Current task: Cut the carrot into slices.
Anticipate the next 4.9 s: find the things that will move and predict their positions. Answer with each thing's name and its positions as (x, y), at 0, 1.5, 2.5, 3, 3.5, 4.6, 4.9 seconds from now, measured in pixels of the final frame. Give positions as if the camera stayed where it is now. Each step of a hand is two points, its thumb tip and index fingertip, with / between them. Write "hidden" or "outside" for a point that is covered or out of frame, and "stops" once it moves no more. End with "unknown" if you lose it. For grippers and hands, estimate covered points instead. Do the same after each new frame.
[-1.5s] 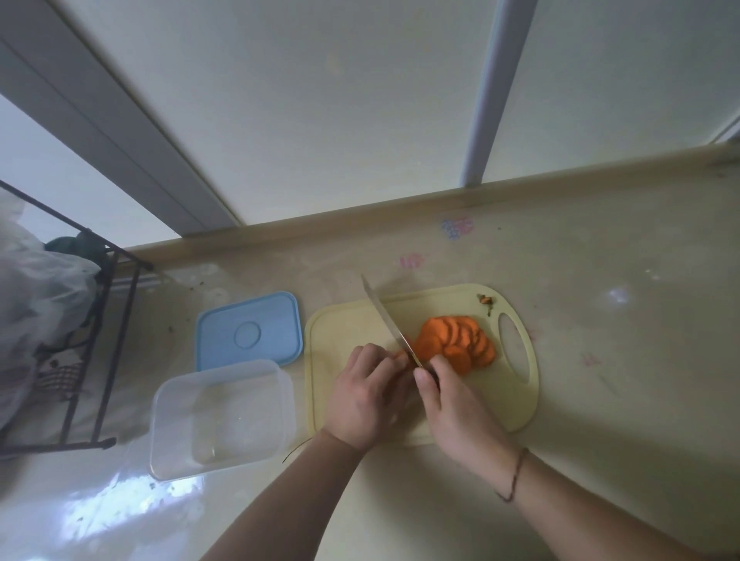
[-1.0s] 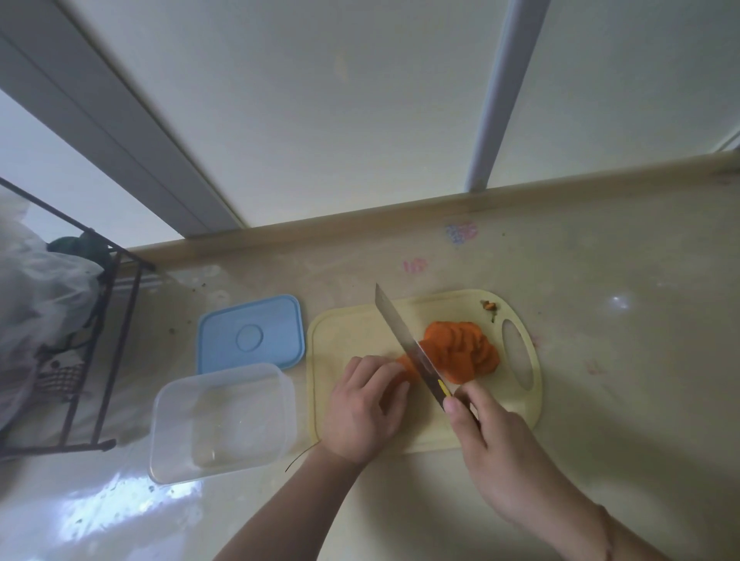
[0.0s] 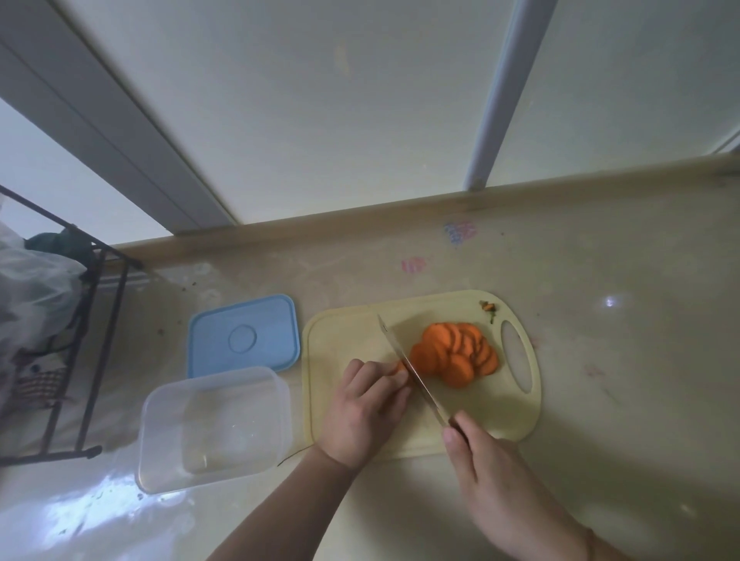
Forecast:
steel cleaver with black and yellow handle: (417, 378) (392, 356) (408, 361) (402, 379) (392, 370) (399, 387) (402, 399)
left hand: (406, 383)/(402, 374) (395, 377)/(393, 370) (393, 390)/(392, 375) (395, 390)/(387, 381) (393, 385)/(388, 374) (386, 390)/(382, 377) (387, 393)/(385, 382)
right hand: (445, 425)/(457, 452) (417, 397)/(430, 419) (442, 410)/(452, 434) (435, 429)/(451, 450) (418, 408)/(434, 432) (434, 438)/(451, 455) (430, 437)/(449, 458)

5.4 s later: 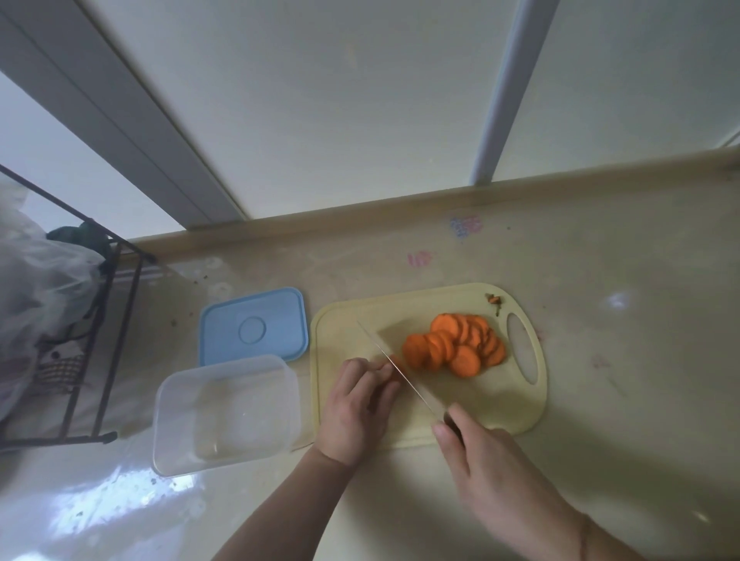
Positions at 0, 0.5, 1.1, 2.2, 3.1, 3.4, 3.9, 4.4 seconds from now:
steel cleaver with black and yellow handle: (406, 376) (408, 355) (399, 380) (397, 349) (373, 366) (398, 390) (391, 350) (383, 382)
carrot piece with thin root tail: (388, 370) (391, 373) (383, 373) (382, 376) (376, 375) (378, 373) (381, 379) (378, 381)
left hand: (395, 380)/(390, 369) (387, 378)/(385, 366) (388, 380)/(381, 378) (387, 383)/(383, 373) (383, 381)/(378, 378) (384, 381)/(377, 377) (379, 389)/(377, 376) (379, 392)/(373, 382)
right hand: (433, 422)/(454, 446) (431, 388)/(447, 416) (434, 425)/(457, 448) (423, 378)/(436, 404) (397, 400)/(415, 417) (433, 441)/(448, 461) (418, 390)/(433, 416) (419, 428)/(439, 447)

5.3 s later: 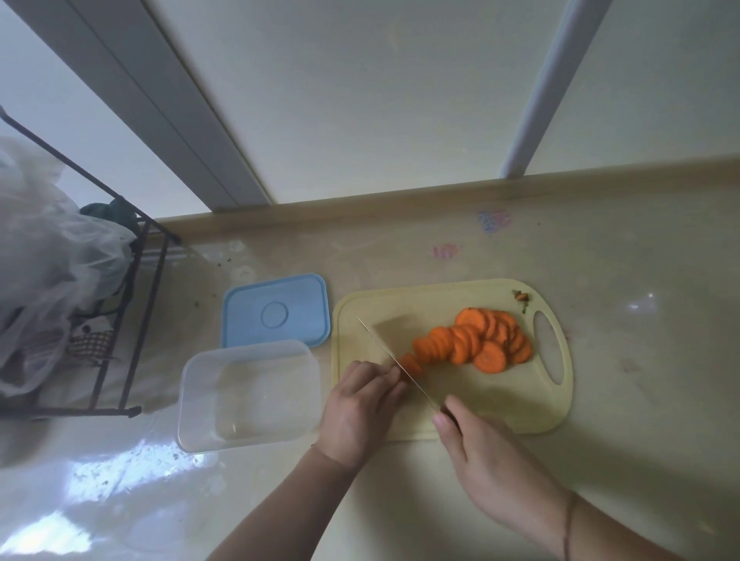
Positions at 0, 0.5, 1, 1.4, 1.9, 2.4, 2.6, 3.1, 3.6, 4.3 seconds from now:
steel cleaver with black and yellow handle: (405, 371) (417, 342) (402, 377) (402, 379) (395, 370) (402, 348) (394, 356) (398, 393) (396, 385) (387, 373)
carrot piece with thin root tail: (398, 370) (400, 372) (396, 378) (394, 377) (391, 374) (394, 376) (389, 386) stops
left hand: (400, 379)/(398, 371) (399, 383)/(395, 369) (396, 389)/(390, 378) (395, 389)/(394, 377) (393, 385)/(391, 375) (392, 387)/(388, 373) (392, 399)/(388, 378) (391, 396)/(389, 390) (390, 393)/(387, 386) (389, 403)/(384, 389)
right hand: (435, 412)/(448, 433) (446, 380)/(453, 405) (441, 425)/(459, 445) (442, 428)/(463, 449) (426, 407)/(444, 429) (430, 374)/(442, 401) (430, 397)/(449, 423) (440, 442)/(461, 462) (434, 428)/(455, 451) (425, 420)/(443, 440)

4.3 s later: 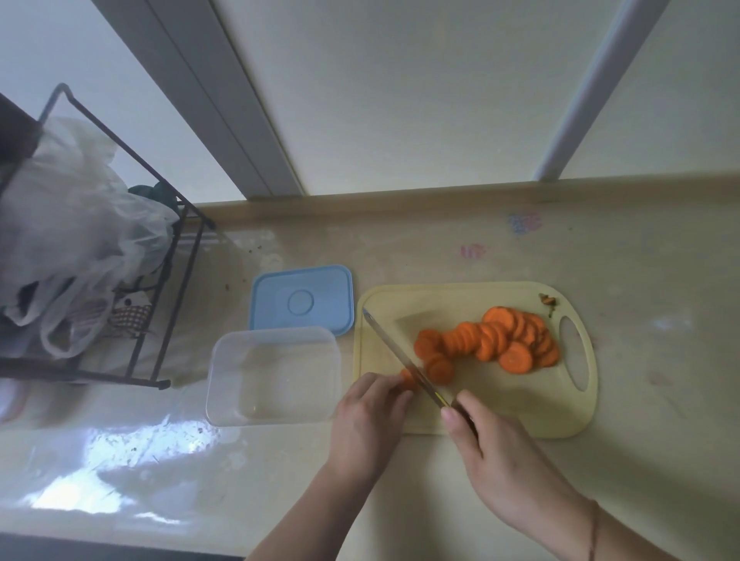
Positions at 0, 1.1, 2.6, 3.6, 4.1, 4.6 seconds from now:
steel cleaver with black and yellow handle: (412, 364) (395, 360) (399, 375) (404, 380) (379, 359) (520, 332)
carrot piece with thin root tail: (407, 378) (408, 386) (402, 384) (400, 387) (400, 390) (398, 301)
left hand: (407, 396)/(404, 382) (406, 392)/(405, 388) (397, 397)/(397, 387) (395, 404)/(399, 397) (396, 404)/(402, 401) (382, 306)/(396, 302)
right hand: (447, 412)/(463, 434) (427, 395)/(436, 412) (434, 417)/(450, 438) (444, 427)/(461, 446) (410, 391)/(425, 413) (551, 376)/(545, 408)

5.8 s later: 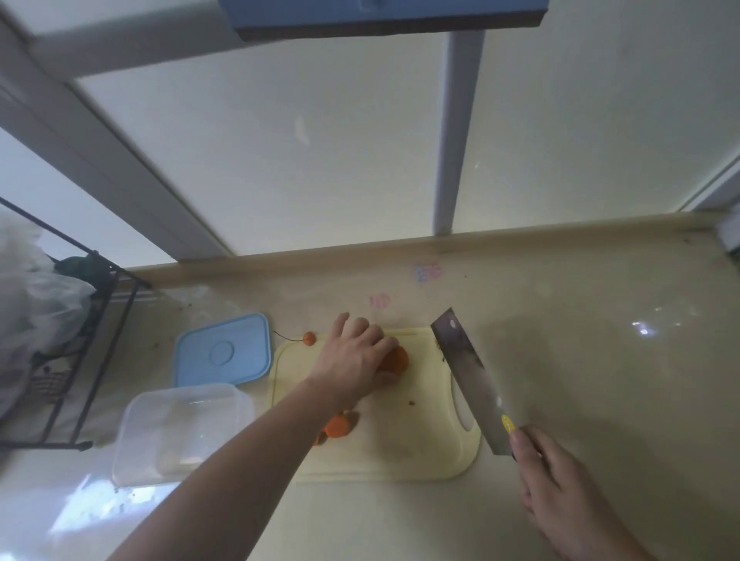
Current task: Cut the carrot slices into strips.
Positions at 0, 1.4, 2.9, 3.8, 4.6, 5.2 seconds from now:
steel cleaver with black and yellow handle: (478, 387) (468, 412) (457, 409) (475, 420) (480, 411) (476, 411)
pile of round carrot slices: (368, 382) (360, 363) stops
small stack of carrot slices: (394, 360) (404, 436) (423, 445) (423, 445) (432, 440) (438, 440)
left hand: (398, 372)/(396, 338) (420, 449)/(402, 412) (329, 433)/(276, 403) (376, 444)/(313, 413) (422, 425)/(431, 413) (401, 405)/(400, 408)
right hand: (512, 435)/(512, 464) (501, 453)/(508, 485) (493, 442)/(500, 467) (509, 455)/(514, 461) (522, 441)/(533, 456) (523, 444)/(532, 454)

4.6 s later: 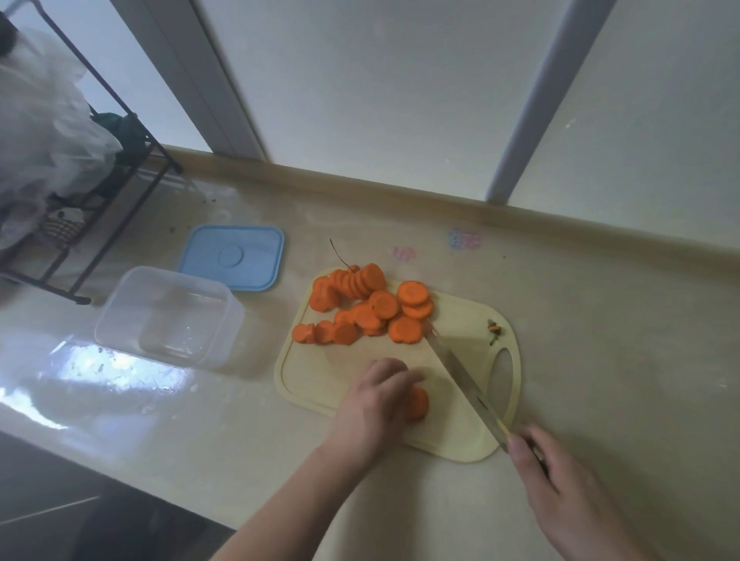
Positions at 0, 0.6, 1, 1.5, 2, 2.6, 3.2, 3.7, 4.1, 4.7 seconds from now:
steel cleaver with black and yellow handle: (473, 394) (469, 393) (544, 387) (533, 390) (447, 409) (444, 417) (436, 421) (421, 410) (424, 411) (412, 395)
left hand: (408, 388)/(420, 381) (391, 362)/(390, 366) (484, 329)/(485, 329) (477, 335)/(459, 339) (417, 415)/(417, 403) (414, 416)/(419, 408) (412, 417)/(417, 408) (414, 415)/(413, 413) (414, 412)/(412, 417) (409, 418)/(409, 421)
right hand: (509, 439)/(515, 458) (510, 441)/(515, 456) (586, 447)/(567, 452) (560, 450)/(553, 462) (487, 452)/(502, 484) (488, 460)/(529, 514) (481, 460)/(521, 511) (465, 455)/(500, 500) (465, 454)/(503, 496) (450, 440)/(488, 493)

